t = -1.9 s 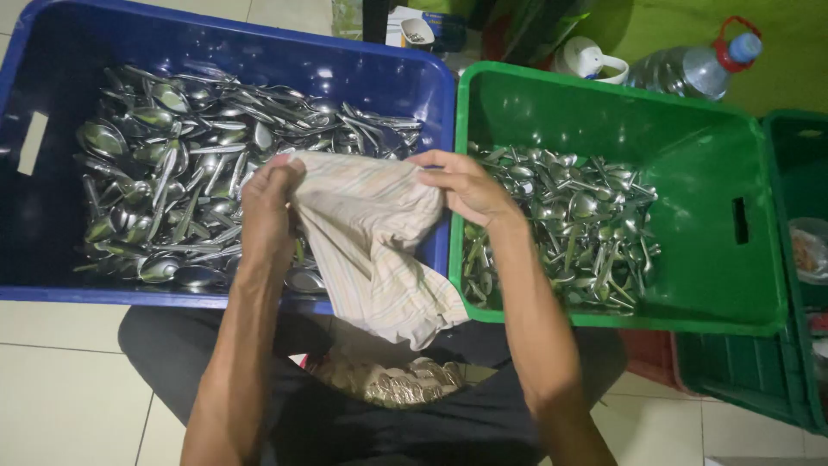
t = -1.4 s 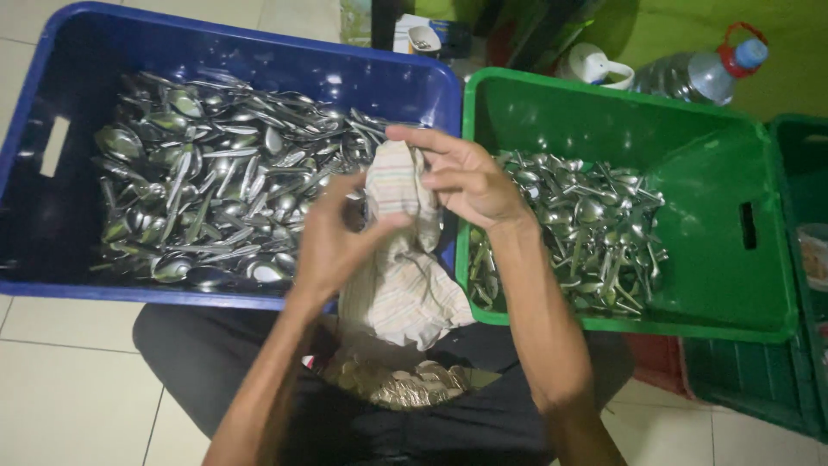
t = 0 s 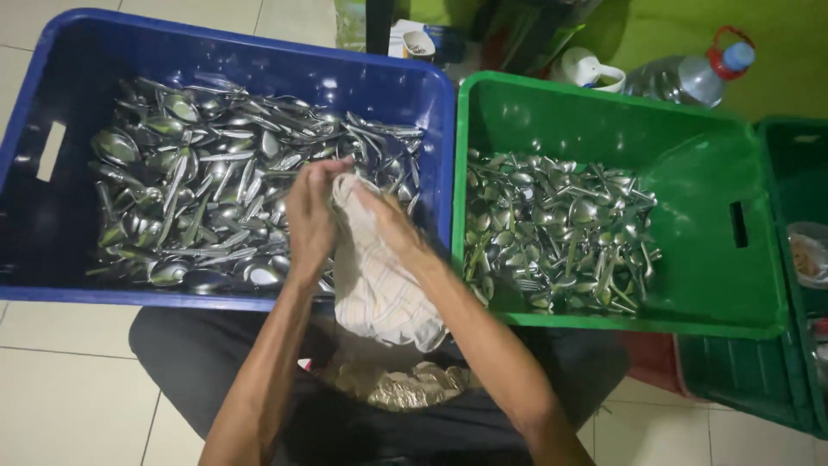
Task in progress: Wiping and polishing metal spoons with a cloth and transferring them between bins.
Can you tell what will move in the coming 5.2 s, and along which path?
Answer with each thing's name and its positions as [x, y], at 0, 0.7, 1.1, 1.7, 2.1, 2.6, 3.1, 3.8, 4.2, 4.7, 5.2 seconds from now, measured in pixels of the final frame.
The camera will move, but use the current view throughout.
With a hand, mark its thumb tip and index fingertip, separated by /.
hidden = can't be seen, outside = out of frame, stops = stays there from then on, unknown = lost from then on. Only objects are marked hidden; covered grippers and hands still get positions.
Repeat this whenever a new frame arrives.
striped cream cloth: [378, 272] [374, 294] [381, 290] [386, 310] [396, 286] [384, 285] [383, 275] [391, 273] [392, 282] [385, 275] [384, 268]
metal spoon: hidden [266, 172] [342, 217] hidden hidden hidden hidden hidden hidden hidden hidden
metal spoon: hidden hidden hidden hidden hidden hidden hidden [341, 186] [343, 195] [353, 182] [315, 217]
left hand: [317, 165]/[345, 165] [278, 180]/[304, 183] [330, 222]/[345, 234] [443, 209]/[415, 163] [393, 239]/[398, 232] [341, 192]/[347, 180] [343, 188]/[339, 186] [340, 192]/[343, 208] [340, 201]/[346, 216] [333, 202]/[344, 216] [295, 221]/[288, 228]
right hand: [343, 184]/[338, 180] [334, 221]/[342, 250] [357, 192]/[359, 190] [354, 216]/[363, 204] [371, 190]/[373, 190] [370, 204]/[375, 194] [371, 201]/[373, 188] [358, 175]/[351, 163] [358, 192]/[347, 176] [352, 202]/[353, 188] [354, 190]/[349, 183]

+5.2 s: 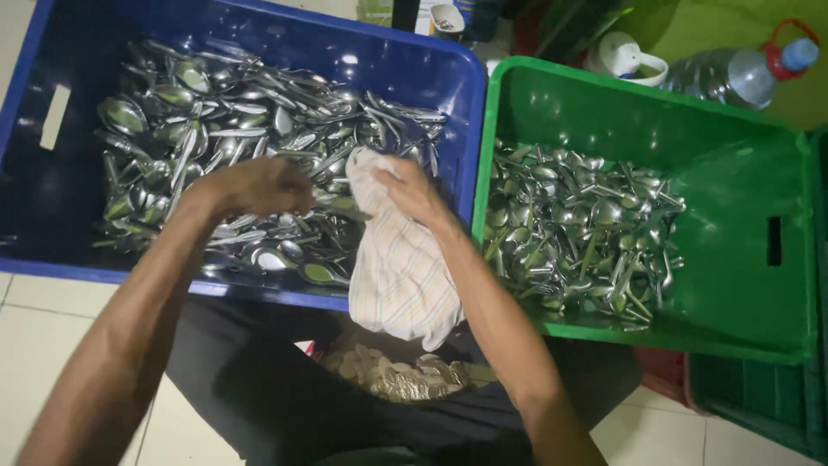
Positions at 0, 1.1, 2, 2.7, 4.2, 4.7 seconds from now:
striped cream cloth: [399, 259] [407, 264] [400, 271] [402, 267] [405, 276] [407, 288]
small metal spoon: hidden hidden [347, 135] [361, 179] [364, 189] [350, 198]
left hand: [308, 207]/[299, 212] [369, 178]/[336, 145] [355, 142]/[376, 148] [355, 183]/[369, 198] [367, 203]/[380, 223] [326, 167]/[350, 170]
right hand: [371, 174]/[366, 166] [374, 166]/[369, 168] [362, 177]/[354, 171] [368, 160]/[364, 158] [361, 190]/[374, 173] [358, 224]/[360, 223]

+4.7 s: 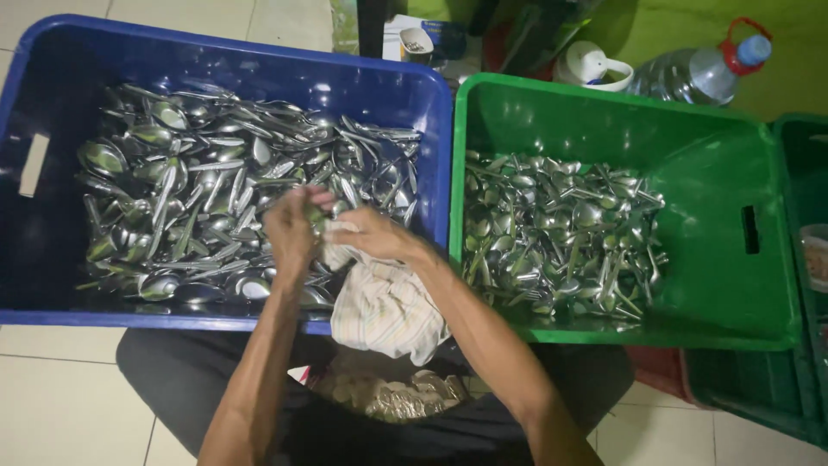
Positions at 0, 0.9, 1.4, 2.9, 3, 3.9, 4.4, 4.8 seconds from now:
striped cream cloth: [386, 300] [384, 311] [376, 279] [377, 270] [381, 275] [388, 268] stops
small metal spoon: [323, 217] [446, 144] hidden hidden hidden hidden hidden hidden
bunch of metal spoons: hidden hidden hidden hidden hidden hidden [182, 165] [227, 221]
left hand: [297, 189]/[322, 191] [393, 157]/[370, 114] [330, 214]/[337, 234] [303, 228]/[308, 221] [265, 223]/[271, 221] [219, 163]/[220, 163] [186, 159]/[184, 161] [231, 231]/[227, 238]
right hand: [334, 242]/[336, 241] [343, 250]/[342, 251] [351, 189]/[354, 179] [366, 194]/[368, 192] [361, 185]/[376, 180] [361, 183]/[375, 173] [373, 187]/[378, 179] [369, 198]/[372, 165]

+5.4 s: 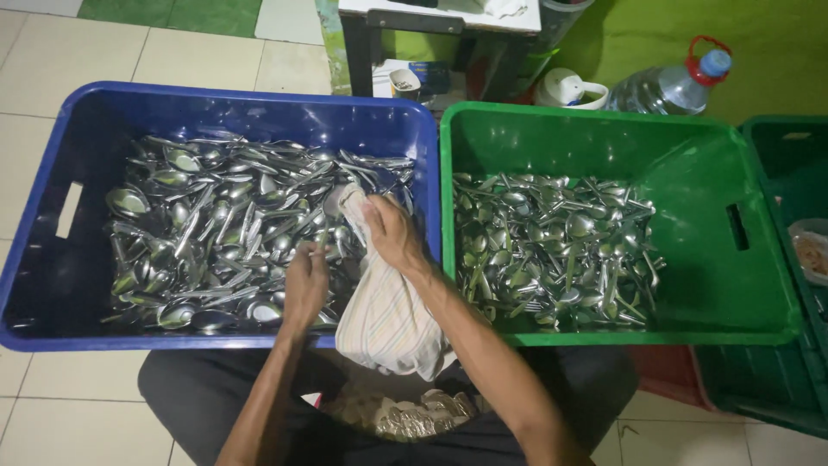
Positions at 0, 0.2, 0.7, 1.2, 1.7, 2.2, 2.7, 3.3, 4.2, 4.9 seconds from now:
bunch of metal spoons: [326, 233] [334, 235] [343, 237] [345, 234] [349, 236] [347, 233] [348, 224] [340, 236] [346, 247] [343, 249]
left hand: [319, 252]/[329, 251] [325, 248]/[341, 252] [335, 252]/[345, 259] [335, 250]/[345, 259] [337, 251]/[345, 260] [336, 251]/[346, 258] [330, 249]/[344, 251] [326, 249]/[342, 265] [348, 269]/[343, 270] [350, 275]/[344, 266]
right hand: [368, 211]/[364, 204] [346, 223]/[345, 218] [358, 209]/[361, 204] [359, 204]/[361, 200] [357, 208]/[360, 202] [365, 201]/[369, 196] [380, 192]/[380, 182] [350, 207]/[341, 200] [350, 226]/[342, 222] [339, 231]/[333, 222]

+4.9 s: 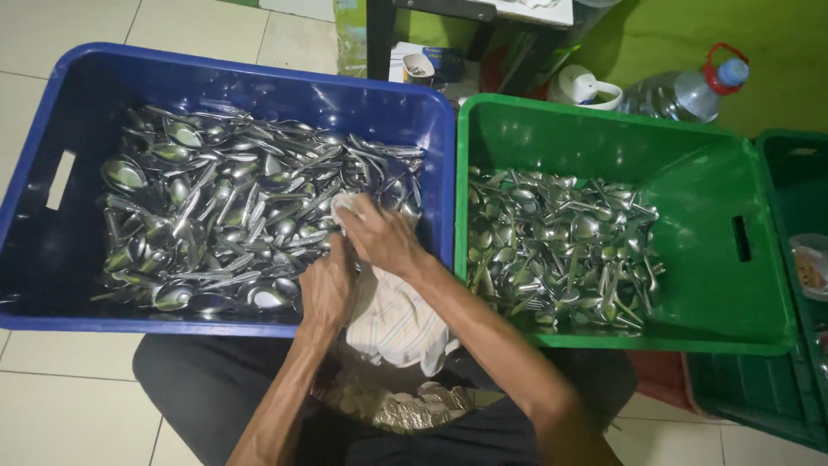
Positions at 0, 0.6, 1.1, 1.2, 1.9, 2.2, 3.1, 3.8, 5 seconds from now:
striped cream cloth: [392, 300] [393, 292] [393, 279] [394, 277] [396, 292] [395, 296] [394, 301] [390, 277] [391, 306]
bunch of metal spoons: [347, 236] [356, 227] [365, 218] [368, 213] [359, 196] [357, 211] [346, 212] [320, 211] [343, 205]
left hand: [353, 263]/[347, 254] [342, 243]/[351, 250] [347, 239]/[359, 252] [354, 239]/[364, 252] [356, 224]/[364, 237] [330, 196]/[318, 198] [340, 191]/[351, 188] [337, 213]/[330, 200] [329, 191]/[338, 185]
right hand: [344, 217]/[338, 208] [366, 193]/[367, 193] [396, 175]/[389, 176] [392, 174]/[384, 170] [346, 202]/[350, 198] [353, 216]/[356, 220] [343, 239]/[346, 226] [385, 180]/[380, 197] [343, 228]/[338, 235]

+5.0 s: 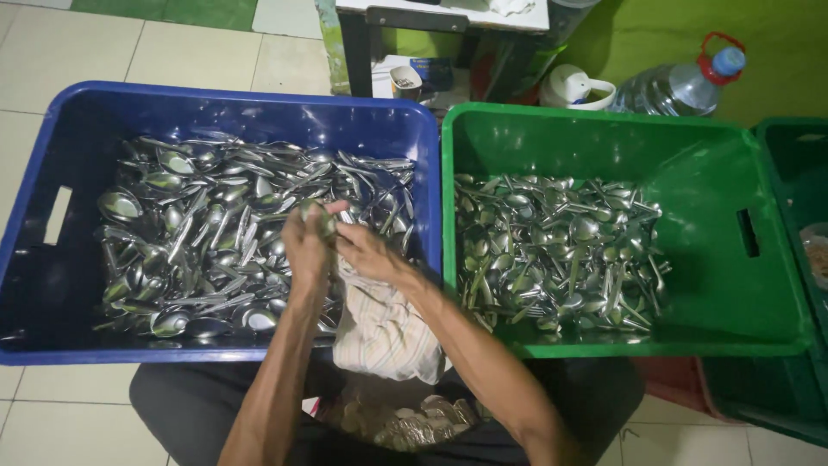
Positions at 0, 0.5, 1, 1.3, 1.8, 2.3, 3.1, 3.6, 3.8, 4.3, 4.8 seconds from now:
striped cream cloth: [386, 317] [380, 317] [399, 312] [394, 300] [385, 311] [385, 305] [384, 309] [384, 307] [382, 290] [385, 307] [387, 338]
bunch of metal spoons: [331, 220] [293, 212] [372, 169] [374, 165] [315, 214] [297, 214] [335, 240] [340, 239] [347, 235] [349, 225] [342, 294]
left hand: [315, 208]/[324, 201] [272, 189]/[289, 190] [372, 244]/[393, 247] [345, 244]/[344, 236] [320, 216]/[337, 207] [302, 223]/[319, 234] [325, 255]/[339, 266] [330, 258]/[344, 267] [339, 258]/[353, 268] [352, 253]/[354, 277] [294, 259]/[312, 248]
right hand: [334, 243]/[329, 249] [320, 253]/[321, 251] [373, 206]/[366, 208] [359, 198]/[354, 194] [330, 242]/[326, 234] [353, 214]/[358, 194] [352, 219]/[349, 211] [362, 206]/[359, 199] [373, 193]/[366, 189] [331, 232]/[340, 234] [331, 275]/[331, 286]

